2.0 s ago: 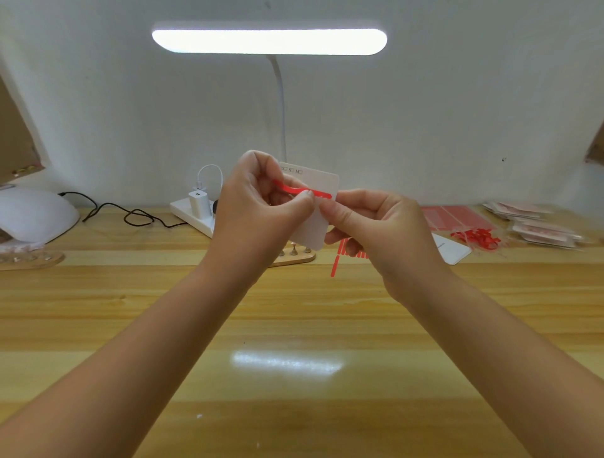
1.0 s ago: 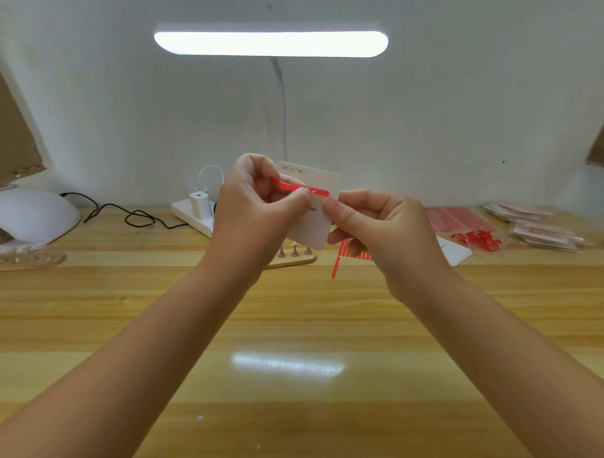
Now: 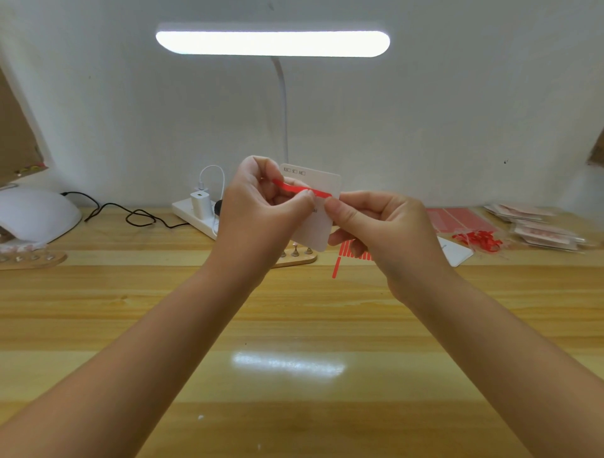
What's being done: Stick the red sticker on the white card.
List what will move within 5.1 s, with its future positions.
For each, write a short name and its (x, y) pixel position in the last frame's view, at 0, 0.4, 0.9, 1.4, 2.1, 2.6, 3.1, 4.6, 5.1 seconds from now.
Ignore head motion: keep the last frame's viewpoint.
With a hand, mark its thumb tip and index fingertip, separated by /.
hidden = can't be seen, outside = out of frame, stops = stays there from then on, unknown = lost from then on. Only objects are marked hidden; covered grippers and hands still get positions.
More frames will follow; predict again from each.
white Handmade Nail card: (314, 209) (316, 210) (321, 215) (321, 208) (325, 207) (323, 208) (333, 198) (326, 247) (329, 294)
red sticker strip: (305, 190) (308, 193) (325, 196) (326, 185) (326, 187) (325, 188) (333, 178) (325, 230) (327, 278)
left hand: (311, 193)/(290, 177) (314, 196)/(292, 180) (309, 178)/(303, 186) (301, 165)/(298, 176) (298, 169)/(298, 179) (296, 170)/(295, 183) (290, 170)/(282, 183) (315, 224)/(328, 231) (328, 270)/(332, 269)
right hand: (322, 200)/(325, 199) (326, 198)/(325, 202) (341, 197)/(342, 206) (348, 189)/(349, 198) (351, 187)/(353, 194) (350, 187)/(351, 195) (361, 182)/(356, 190) (338, 230)/(344, 243) (328, 277)/(328, 277)

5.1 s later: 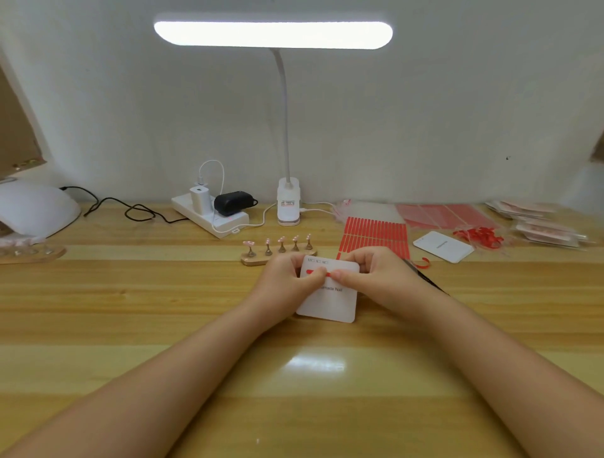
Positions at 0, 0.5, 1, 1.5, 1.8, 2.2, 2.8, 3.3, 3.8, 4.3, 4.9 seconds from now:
white Handmade Nail card: (328, 290) (321, 289) (330, 288) (331, 294) (327, 290) (319, 260) (313, 268) (311, 277) stops
red sticker strip: (327, 274) (327, 274) (325, 271) (329, 278) (330, 275) (321, 245) (301, 251) (299, 261) stops
left hand: (328, 265)/(332, 265) (313, 259)/(324, 267) (326, 262)/(333, 258) (322, 269)/(332, 270) (314, 267)/(327, 264) (298, 240)/(291, 208) (317, 250)/(322, 225) (314, 247)/(322, 227) (317, 253)/(320, 229) stops
right hand: (328, 272)/(328, 273) (340, 280)/(325, 268) (326, 270)/(328, 268) (337, 280)/(326, 272) (344, 278)/(331, 257) (338, 259)/(336, 259) (321, 259)/(316, 264) stops

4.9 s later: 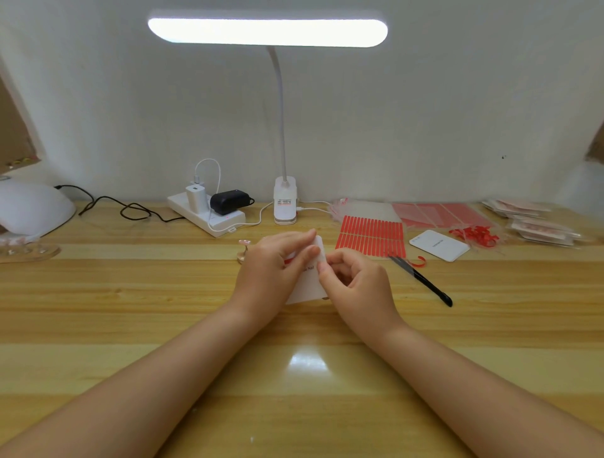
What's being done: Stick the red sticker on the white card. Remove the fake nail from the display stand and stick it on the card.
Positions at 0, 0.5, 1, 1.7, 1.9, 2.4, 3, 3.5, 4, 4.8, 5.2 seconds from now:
white Handmade Nail card: (307, 272) (317, 257) (316, 258) (316, 262) (317, 262) (312, 258) (305, 267) (309, 295) (315, 295) stops
red sticker strip: (291, 260) (318, 243) (319, 245) (313, 243) (312, 243) (307, 242) (267, 222) (303, 238) (329, 250) hidden hidden
left hand: (314, 248)/(315, 227) (298, 236)/(302, 224) (299, 232)/(297, 219) (318, 252)/(313, 255) (316, 253)/(314, 256) (300, 235)/(300, 242) (249, 214)/(254, 219) (297, 233)/(300, 239) (312, 246)/(308, 249) (306, 246)/(303, 252) (312, 252)/(305, 254)
right hand: (317, 262)/(313, 267) (327, 256)/(322, 254) (323, 260)/(320, 251) (318, 258)/(310, 262) (316, 259)/(309, 262) (319, 260)/(317, 252) (319, 265)/(325, 255) (305, 294)/(337, 229) (323, 257)/(326, 259) (494, 221)/(491, 221) (418, 268)/(410, 265)

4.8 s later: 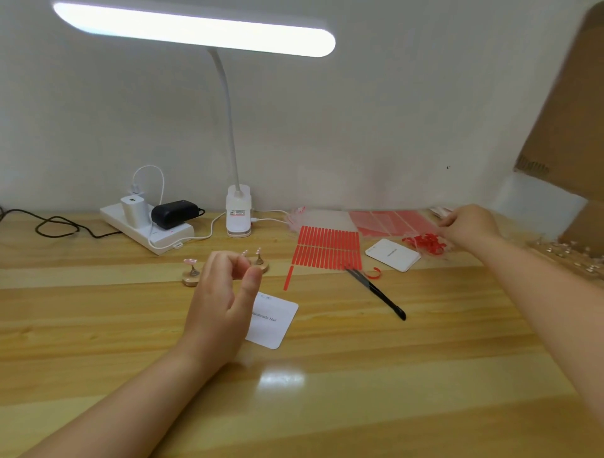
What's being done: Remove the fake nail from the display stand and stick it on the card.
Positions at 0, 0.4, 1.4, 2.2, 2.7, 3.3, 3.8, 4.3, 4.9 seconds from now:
wooden nail display stand: (192, 279) (192, 279) (192, 279) (192, 279) (192, 279) (224, 278) (274, 293) (277, 301) (256, 303)
metal nail holder peg: (192, 270) (192, 270) (192, 270) (192, 270) (192, 270) (192, 270) (245, 277) (260, 281) (263, 278)
pink fake nail: (190, 261) (190, 261) (190, 261) (190, 261) (190, 261) (190, 261) (244, 266) (258, 271) (261, 272)
left hand: (255, 269)/(253, 273) (261, 276)/(256, 276) (254, 269)/(250, 262) (241, 286)/(254, 272) (200, 270)/(181, 239) (207, 278)/(184, 233) (254, 284)/(239, 240) (250, 283)/(250, 246) (235, 280)/(249, 256)
right hand: (442, 230)/(439, 229) (373, 280)/(366, 278) (450, 237)/(445, 227) (272, 321)/(288, 280) (281, 328)/(289, 283) (292, 292)/(297, 291) (303, 286)/(312, 300) (282, 285)/(285, 300) (253, 271)/(266, 278)

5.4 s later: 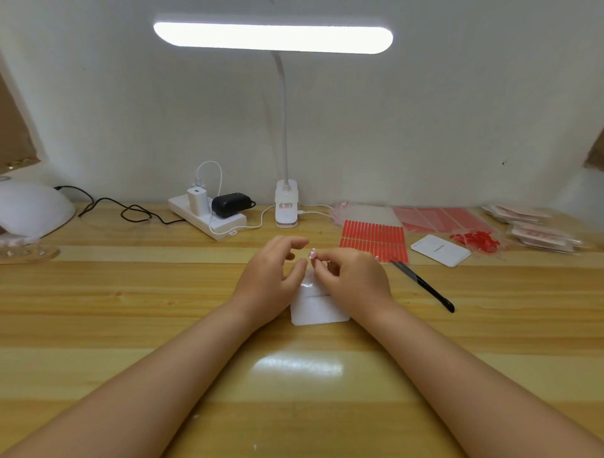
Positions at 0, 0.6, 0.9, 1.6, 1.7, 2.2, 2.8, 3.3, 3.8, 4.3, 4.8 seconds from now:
metal nail holder peg: (313, 261) (315, 271) (317, 267) (315, 262) (315, 261) (316, 262) (319, 246) (308, 255) (311, 260) (313, 268) (313, 268)
pink fake nail: (312, 253) (312, 267) (314, 264) (312, 259) (310, 259) (310, 258) hidden hidden hidden (314, 252) (314, 252)
left hand: (304, 259)/(309, 238) (306, 283)/(310, 247) (311, 295)/(316, 253) (312, 264)/(309, 252) (311, 264)/(308, 252) (310, 260)/(310, 254) (286, 248)/(296, 262) (292, 257)/(302, 271) (290, 257)/(298, 272) (311, 257)/(319, 248) (309, 257)/(311, 246)
right hand: (316, 256)/(308, 257) (320, 271)/(314, 276) (322, 267)/(320, 277) (320, 260)/(311, 259) (315, 264)/(310, 260) (317, 262)/(310, 259) (318, 248)/(314, 247) (308, 258)/(306, 262) (305, 254)/(313, 269) (317, 248)/(313, 264) (314, 252)/(310, 264)

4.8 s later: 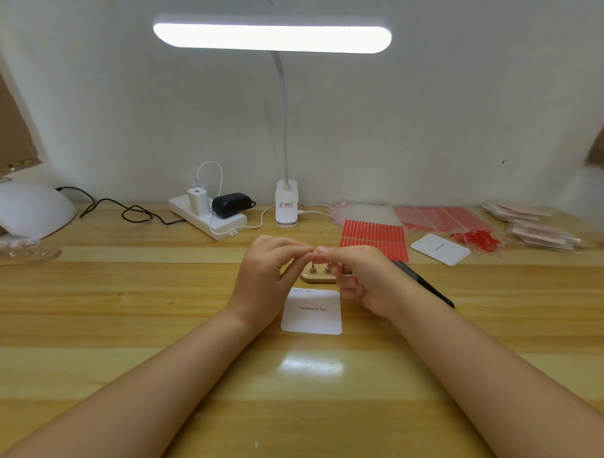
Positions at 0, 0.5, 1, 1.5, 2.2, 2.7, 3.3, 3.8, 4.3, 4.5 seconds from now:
white Handmade Nail card: (312, 311) (312, 311) (309, 309) (308, 297) (347, 259) (348, 249) (347, 251) (349, 248) (345, 251) (350, 255)
pink fake nail: (314, 251) (311, 252) (293, 258) hidden hidden hidden (308, 223) (312, 226) (316, 229) (323, 235)
left hand: (309, 256)/(311, 246) (312, 260)/(309, 247) (299, 255)/(290, 252) (291, 238)/(286, 239) (300, 233)/(307, 214) (317, 226)/(312, 223) (304, 224)/(305, 204) (300, 223)/(311, 204) (316, 228)/(312, 213) (326, 238)/(322, 220)
right hand: (314, 252)/(311, 263) (318, 248)/(325, 255) (321, 327)/(328, 277) (321, 326)/(329, 288) (359, 265)/(361, 263) (356, 259)/(353, 246) (357, 262)/(355, 250) (359, 260)/(355, 247) (356, 262)/(352, 238) (357, 251)/(347, 236)

